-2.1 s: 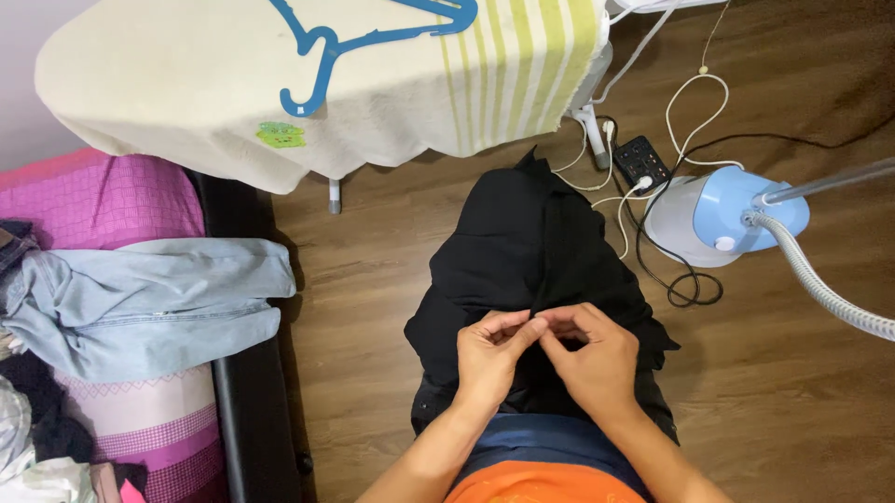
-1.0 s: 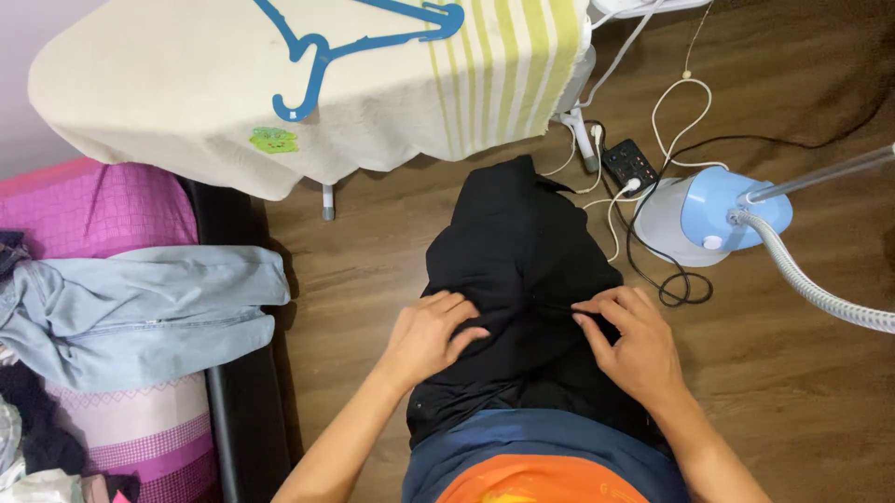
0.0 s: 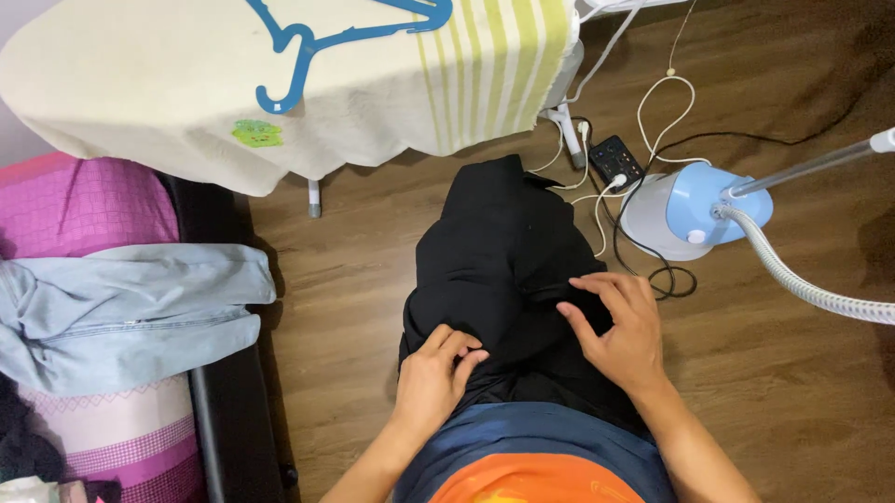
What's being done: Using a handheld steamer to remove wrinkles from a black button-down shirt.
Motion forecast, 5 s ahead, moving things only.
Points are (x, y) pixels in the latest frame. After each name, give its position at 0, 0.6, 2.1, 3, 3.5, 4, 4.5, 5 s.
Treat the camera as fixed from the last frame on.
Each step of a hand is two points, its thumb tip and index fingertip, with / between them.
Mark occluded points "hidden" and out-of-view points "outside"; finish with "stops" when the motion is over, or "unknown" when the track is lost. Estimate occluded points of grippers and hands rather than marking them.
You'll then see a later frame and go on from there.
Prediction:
left hand: (483, 353)/(475, 345) (483, 358)/(468, 352) (479, 355)/(466, 355) (526, 340)/(526, 340) (528, 335)/(526, 336) (534, 323)/(535, 321) (526, 308)/(528, 312) (522, 240)/(518, 242)
right hand: (562, 306)/(576, 279) (580, 298)/(580, 288) (624, 302)/(624, 289) (542, 342)/(543, 341) (544, 342)/(548, 339) (549, 331)/(551, 319) (542, 319)/(542, 299) (568, 293)/(571, 273)

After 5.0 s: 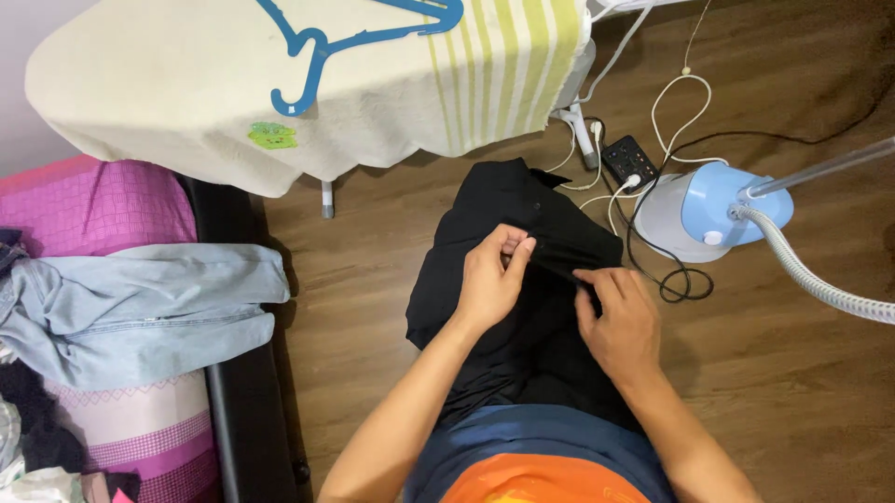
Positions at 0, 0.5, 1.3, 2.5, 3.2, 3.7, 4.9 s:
black button-down shirt: (520, 279) (528, 278) (520, 277) (521, 276) (522, 272) (536, 285) outside
left hand: (530, 241)/(526, 243) (476, 308)/(475, 301) (510, 323)/(506, 320) (523, 333)/(525, 327) (514, 306)/(496, 302) (509, 166)/(483, 165) unknown
right hand: (577, 293)/(580, 274) (635, 284)/(650, 281) (537, 327)/(555, 329) (532, 337)/(539, 332) (556, 354)/(555, 345) (545, 351)/(558, 338) unknown

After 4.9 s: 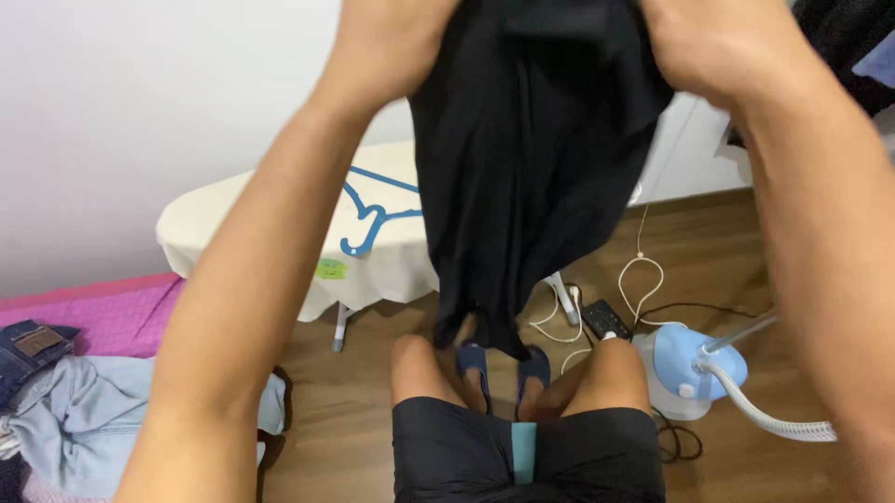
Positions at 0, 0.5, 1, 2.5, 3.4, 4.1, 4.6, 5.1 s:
black button-down shirt: (524, 154) (535, 173) (549, 196) (407, 255) (512, 226) (501, 230) (512, 238) (519, 247)
blue plastic hanger: (387, 205) (387, 205) (387, 205) (596, 230) (651, 287) (595, 210) (574, 197) (587, 175)

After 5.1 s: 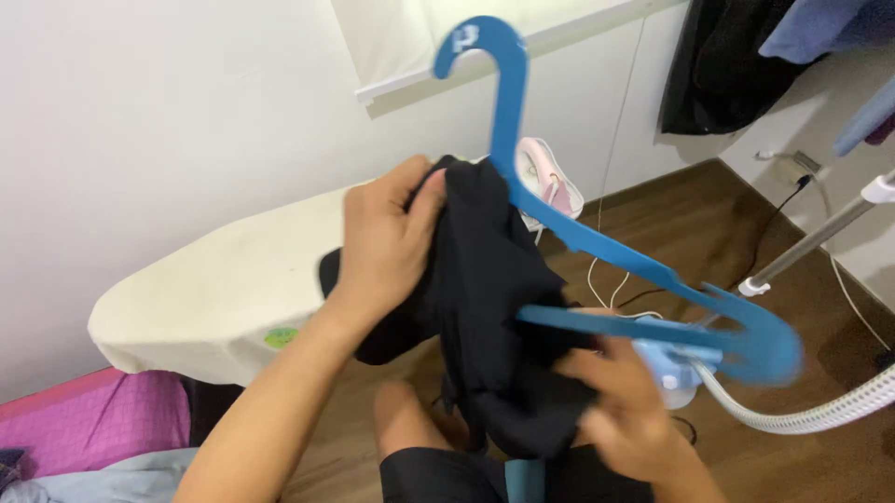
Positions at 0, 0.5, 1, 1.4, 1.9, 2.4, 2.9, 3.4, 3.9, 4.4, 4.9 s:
black button-down shirt: (482, 307) (492, 336) (489, 324) (500, 275) (539, 300) (551, 306) (522, 324) (517, 330) (506, 340) (521, 342) (511, 324)
blue plastic hanger: (538, 231) (488, 246) (524, 206) (579, 134) (545, 178) (539, 220) (531, 236) (523, 245) (530, 266) (532, 243) (518, 211)
left hand: (442, 172)/(419, 196) (432, 203)/(377, 215) (456, 171)/(430, 185) (350, 127)/(344, 146) (472, 202)/(444, 168) (483, 193)/(474, 205) (430, 283)/(433, 267) (474, 216)/(475, 209) (505, 243)/(491, 247) (510, 248)/(495, 230) (493, 222)/(484, 211)
right hand: (581, 421)/(574, 366) (724, 361)/(692, 347) (574, 244)/(571, 201) (620, 151)/(622, 136) (592, 193)/(599, 179) (589, 223)/(591, 211) (590, 230)/(591, 220) (576, 245)/(576, 232) (576, 267)/(576, 252) (578, 239)/(584, 228) (565, 230)/(590, 183)

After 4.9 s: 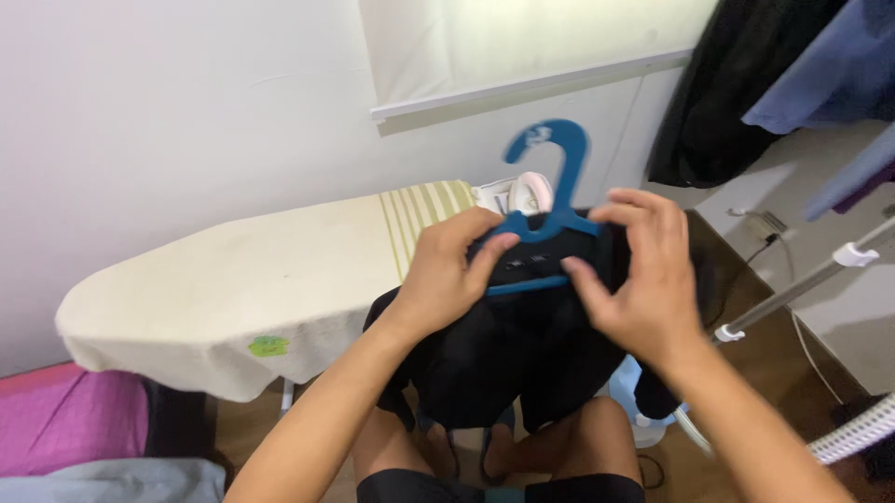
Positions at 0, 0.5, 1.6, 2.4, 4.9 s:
black button-down shirt: (524, 342) (510, 319) (589, 346) (595, 323) outside
blue plastic hanger: (538, 235) (509, 234) (574, 239) (609, 213) hidden
left hand: (514, 243)/(505, 232) (487, 241)/(483, 230) (513, 245)/(519, 222) (530, 210)/(533, 174) outside
right hand: (580, 256)/(610, 215) (605, 248)/(613, 229) (622, 154)/(615, 152) (671, 107)/(663, 110) unknown

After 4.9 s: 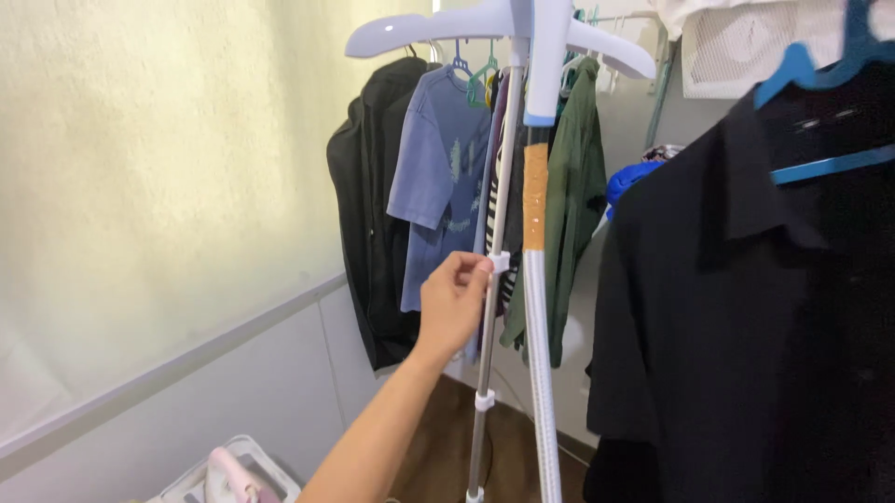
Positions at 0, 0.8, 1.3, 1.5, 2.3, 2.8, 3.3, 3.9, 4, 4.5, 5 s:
black button-down shirt: (755, 307) (584, 232) (500, 256) (487, 262) (521, 290) (478, 283) (422, 288) (390, 280) (396, 282) (389, 276) (376, 282)
blue plastic hanger: (832, 84) (606, 48) (514, 61) (511, 66) (491, 136) (491, 136) (491, 136) (491, 136) (491, 136) hidden hidden
white and blue steamer head with hose: (545, 63) (545, 63) (545, 63) (545, 63) (566, 23) (646, 81) (422, 265) (343, 332) (371, 305) (297, 333) (380, 277)
left hand: (482, 263)/(484, 271) (443, 157)/(450, 157) (354, 157)/(368, 177) (348, 168)/(364, 176) (280, 295)/(291, 289) (201, 311)/(197, 323) (142, 308)/(142, 316) (79, 295)/(83, 303) (77, 296)/(80, 305) (78, 295)/(80, 304) (68, 291)/(71, 303)
right hand: (861, 18)/(840, 37) outside outside outside outside/(569, 10) (621, 64)/(623, 104) (438, 346)/(477, 311) (409, 381)/(409, 335) (431, 361)/(430, 314) (373, 366)/(353, 322) (430, 346)/(438, 305)

